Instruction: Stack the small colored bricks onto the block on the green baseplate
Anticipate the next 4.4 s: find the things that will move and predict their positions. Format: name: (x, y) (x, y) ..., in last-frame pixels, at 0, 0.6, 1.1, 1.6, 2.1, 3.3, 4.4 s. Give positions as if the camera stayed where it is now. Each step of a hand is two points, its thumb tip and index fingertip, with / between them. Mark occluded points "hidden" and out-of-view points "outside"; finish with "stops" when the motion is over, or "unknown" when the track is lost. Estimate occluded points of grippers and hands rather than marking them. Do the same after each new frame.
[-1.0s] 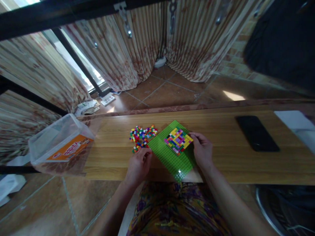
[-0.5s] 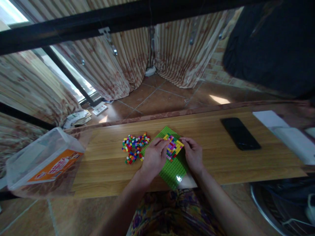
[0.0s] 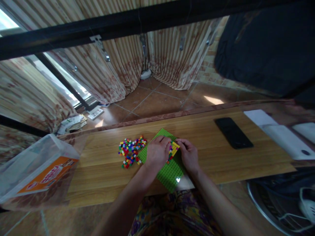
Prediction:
left hand: (169, 143)/(171, 143) (170, 144)/(169, 140) (168, 139)/(169, 136) (169, 140)/(172, 140) (142, 147)/(147, 144) (142, 161)/(143, 160) (165, 143)/(166, 145)

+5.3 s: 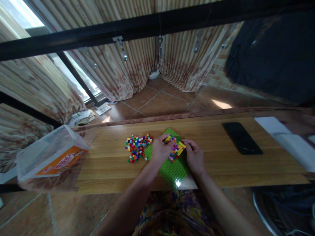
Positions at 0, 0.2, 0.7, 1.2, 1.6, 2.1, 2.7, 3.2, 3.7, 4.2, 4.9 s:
small pink brick: hidden hidden hidden hidden hidden (165, 146) (177, 141) (175, 139) (175, 139) hidden hidden
left hand: (173, 142)/(172, 135) (170, 142)/(169, 135) (141, 161)/(146, 160) (146, 159)/(148, 161) (147, 157)/(148, 159) (163, 151)/(166, 150) (176, 143)/(178, 143) (176, 143)/(177, 145) (176, 147)/(177, 143) (177, 150)/(180, 144) (159, 156)/(160, 148)

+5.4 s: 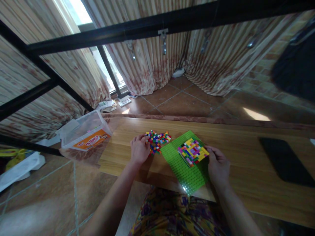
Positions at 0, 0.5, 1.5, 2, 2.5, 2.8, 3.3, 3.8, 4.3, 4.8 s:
small red brick: hidden hidden (162, 150) (156, 154) (155, 157) (155, 158) (153, 157) (152, 156) (151, 157) (147, 155)
left hand: (148, 142)/(150, 138) (150, 142)/(150, 138) (166, 149)/(164, 148) (159, 155)/(159, 156) (157, 157)/(158, 155) (157, 157)/(157, 155) (156, 157)/(156, 157) (152, 158)/(156, 155) (156, 163)/(155, 153) (149, 158)/(149, 150)

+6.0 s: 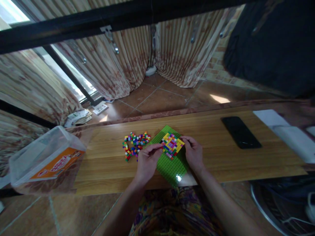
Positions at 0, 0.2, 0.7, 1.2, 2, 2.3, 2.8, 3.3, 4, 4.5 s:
green baseplate with multicolored brick block: (171, 153) (171, 153) (171, 153) (171, 153) (171, 153) (171, 153) (171, 153) (171, 153) (178, 157) (172, 154)
small red brick: (163, 146) (167, 144) (176, 139) hidden hidden hidden hidden hidden hidden hidden
left hand: (162, 149)/(163, 147) (167, 146)/(168, 144) (174, 143)/(179, 139) (177, 141)/(181, 141) (175, 141)/(179, 140) (173, 147)/(179, 142) (172, 148)/(178, 142) (165, 154)/(162, 143) (170, 169)/(167, 153) (130, 148)/(134, 145)
right hand: (184, 139)/(180, 139) (184, 139)/(180, 139) (184, 139)/(180, 138) (184, 139)/(180, 139) (181, 141)/(179, 139) (180, 141)/(178, 140) (180, 141)/(177, 140) (186, 146)/(184, 144) (187, 139)/(183, 137) (182, 137)/(178, 135)

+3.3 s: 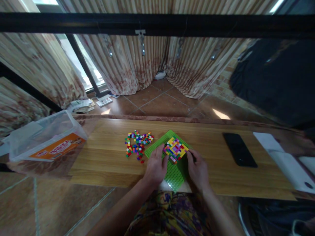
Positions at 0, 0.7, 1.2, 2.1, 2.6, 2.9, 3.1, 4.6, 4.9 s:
green baseplate with multicolored brick block: (172, 157) (179, 162) (174, 158) stops
small blue-violet brick: hidden hidden hidden hidden hidden (144, 142) (152, 144) (167, 142) (174, 143)
left hand: (167, 157)/(165, 145) (170, 172)/(169, 156) (134, 145)/(137, 143) (133, 146)/(137, 144) (136, 146)/(139, 146) (144, 144)/(144, 144) (153, 145)/(152, 145) (166, 143)/(172, 143) (174, 145)/(177, 142)
right hand: (189, 153)/(185, 151) (190, 146)/(186, 144) (185, 143)/(181, 141) (184, 143)/(180, 142) stops

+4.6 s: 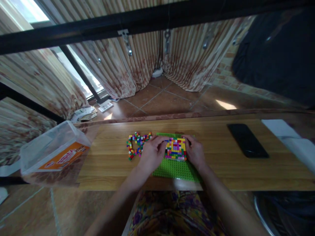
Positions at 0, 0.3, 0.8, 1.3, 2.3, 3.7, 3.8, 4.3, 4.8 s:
small blue-violet brick: (167, 142) (175, 141) stops
left hand: (166, 143)/(171, 142) (174, 144)/(177, 141) (175, 143)/(176, 143) (171, 143)/(173, 142) (174, 140)/(175, 139) (142, 160)/(140, 159) (140, 157)/(138, 155) (140, 152)/(139, 148) (141, 149)/(142, 144)

